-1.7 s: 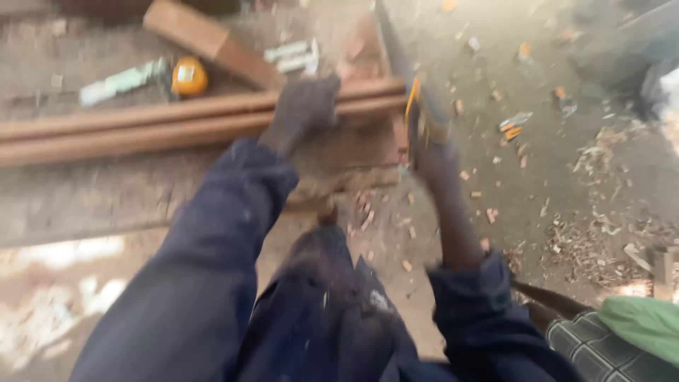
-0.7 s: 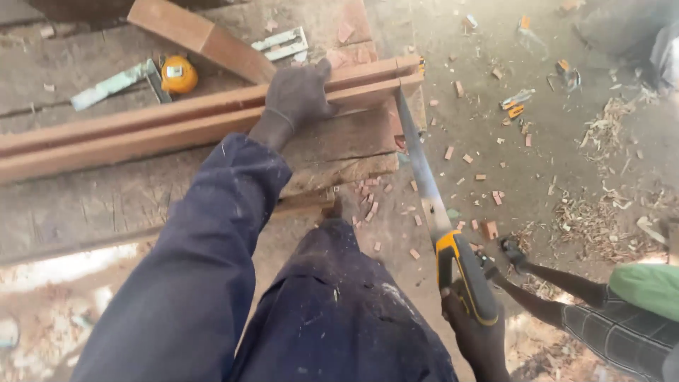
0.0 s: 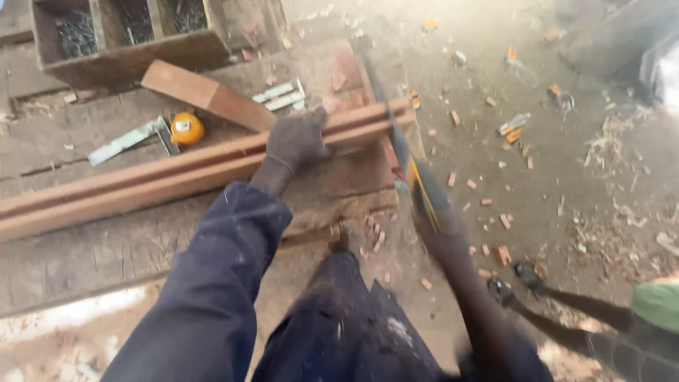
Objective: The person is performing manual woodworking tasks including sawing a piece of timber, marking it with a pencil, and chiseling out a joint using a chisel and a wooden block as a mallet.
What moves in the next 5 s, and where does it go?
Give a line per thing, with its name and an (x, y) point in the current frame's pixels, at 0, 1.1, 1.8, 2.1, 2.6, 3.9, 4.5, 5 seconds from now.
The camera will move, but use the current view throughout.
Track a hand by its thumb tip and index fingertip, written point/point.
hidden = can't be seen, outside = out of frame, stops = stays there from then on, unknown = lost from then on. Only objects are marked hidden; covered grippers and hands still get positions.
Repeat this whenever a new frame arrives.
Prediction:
long grooved timber plank: (207, 168) (209, 159) (208, 164) (192, 150) (183, 161) (164, 172) (183, 177) (187, 176)
hand saw with yellow and black handle: (407, 157) (435, 243) (406, 173) (404, 159) (390, 128) (397, 114) (405, 126) (403, 140)
left hand: (325, 141)/(318, 114) (334, 137)/(316, 120) (327, 136)/(311, 112) (328, 130)/(309, 109) (331, 131)/(314, 102) (274, 186)/(262, 124) (288, 175)/(278, 127) (321, 167)/(304, 112)
right hand: (429, 255)/(429, 228) (438, 306)/(445, 294) (415, 232)/(421, 218) (412, 227)/(419, 227) (401, 188)/(404, 191) (406, 131)/(415, 145) (419, 156)/(426, 173) (421, 176)/(438, 202)

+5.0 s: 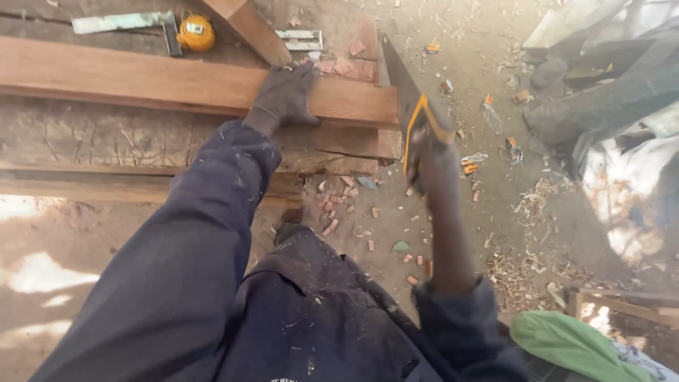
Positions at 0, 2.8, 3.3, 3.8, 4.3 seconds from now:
long grooved timber plank: (191, 86) (220, 84) (224, 89) (213, 93) (136, 72)
hand saw with yellow and black handle: (412, 106) (409, 217) (402, 174) (409, 108) outside
right hand: (416, 143)/(425, 167) (402, 280)/(402, 294) (396, 242)/(396, 238) (402, 161)/(403, 169) (309, 50)/(306, 21)

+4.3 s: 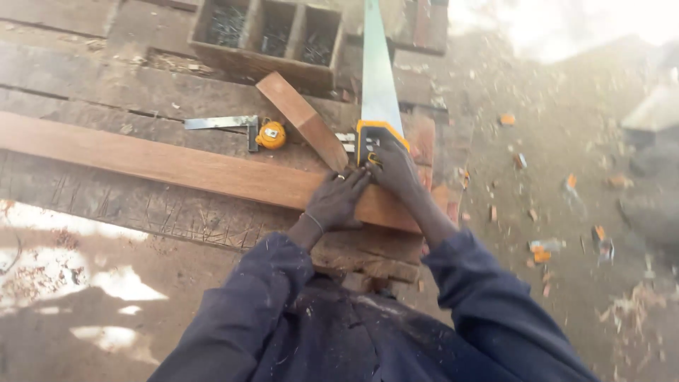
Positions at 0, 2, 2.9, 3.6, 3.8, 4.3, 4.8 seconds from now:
long grooved timber plank: (217, 173) outside (2, 380) outside (24, 380) (51, 353) (81, 329)
hand saw with yellow and black handle: (379, 93) (377, 125) stops
striped pencil: hidden hidden outside (292, 371) outside outside outside
left hand: (363, 226)/(371, 174) outside outside outside outside outside/(11, 344) outside/(66, 315)
right hand: (365, 158)/(366, 134) outside/(455, 349) outside outside outside outside outside

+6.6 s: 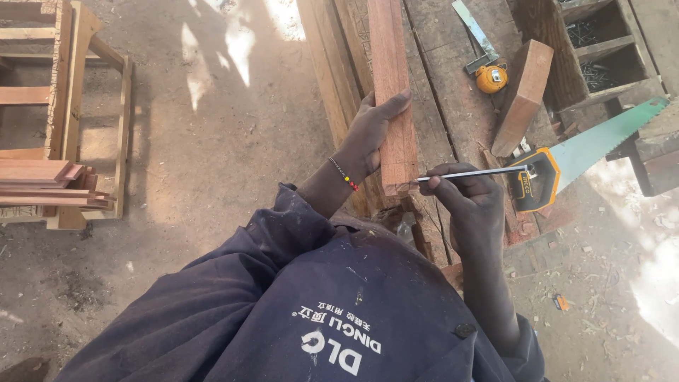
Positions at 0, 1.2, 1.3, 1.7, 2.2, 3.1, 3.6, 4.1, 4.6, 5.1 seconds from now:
long grooved timber plank: (393, 85) (389, 91) (391, 93) (390, 95) (397, 92) (467, 115) (449, 81) (428, 20) (424, 28) (421, 25)
striped pencil: (473, 173) (452, 179) (453, 178) (448, 138) (504, 252) (573, 319) (498, 205) (471, 113) (465, 106) (441, 102)
left hand: (419, 85)/(387, 86) (416, 87)/(378, 87) (415, 88)/(377, 89) (410, 94)/(374, 95) (399, 105)/(409, 107) (496, 202)/(489, 167) (496, 177)/(487, 173) (478, 116)/(460, 119) (476, 107)/(479, 111) (465, 70)/(472, 94)
right hand: (434, 178)/(434, 172) (415, 182)/(419, 175) (416, 182)/(419, 176) (409, 145)/(415, 144) (470, 244)/(465, 246) (543, 299)/(540, 293) (498, 227)/(495, 221) (473, 155)/(468, 147) (491, 249)/(498, 241) (494, 237)/(504, 232)

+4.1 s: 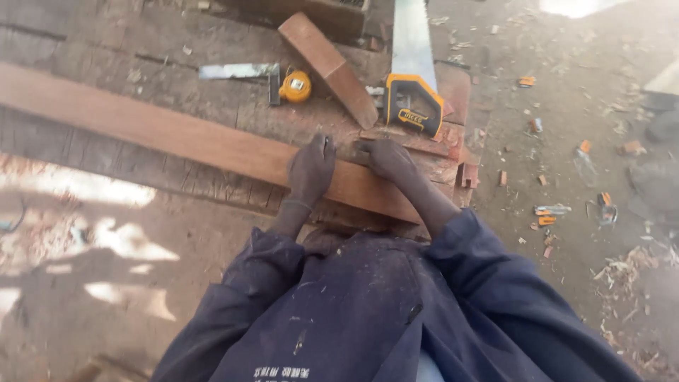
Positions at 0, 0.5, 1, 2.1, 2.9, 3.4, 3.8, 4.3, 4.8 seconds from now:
long grooved timber plank: (212, 144) (218, 148) (213, 151) (231, 134) (261, 130) (244, 127) (232, 126) (264, 134) (284, 136)
hand saw with yellow and black handle: (413, 64) (413, 64) (413, 64) (413, 64) (413, 64) (414, 60) (424, 57) (548, 208) (521, 241)
striped pencil: (326, 143) (316, 147) (300, 170) hidden hidden hidden hidden hidden hidden
left hand: (332, 142)/(325, 153) (323, 143)/(328, 135) (282, 134)/(308, 136) (373, 192)/(390, 150) (425, 196)/(440, 154) (425, 195)/(434, 157) (429, 194)/(439, 157) (433, 195)/(444, 151) (443, 195)/(453, 151)
right hand: (365, 153)/(355, 147) (459, 183)/(454, 165) (450, 178)/(450, 163) unknown

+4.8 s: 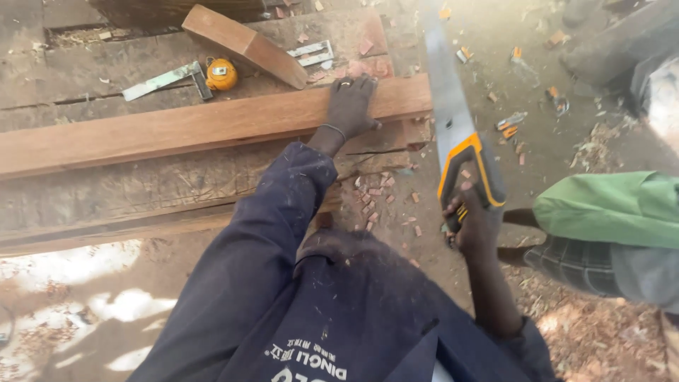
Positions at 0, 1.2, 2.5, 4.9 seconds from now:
long grooved timber plank: (217, 124) (261, 126) (253, 126) (254, 128)
hand saw with yellow and black handle: (455, 127) (451, 165) (438, 111) (430, 94)
left hand: (383, 125)/(376, 82) (413, 73)/(402, 96) (415, 68)/(403, 93) (408, 69)/(398, 81)
right hand: (464, 184)/(466, 192) (472, 235)/(475, 257) (454, 166)/(467, 188) (449, 149)/(452, 157)

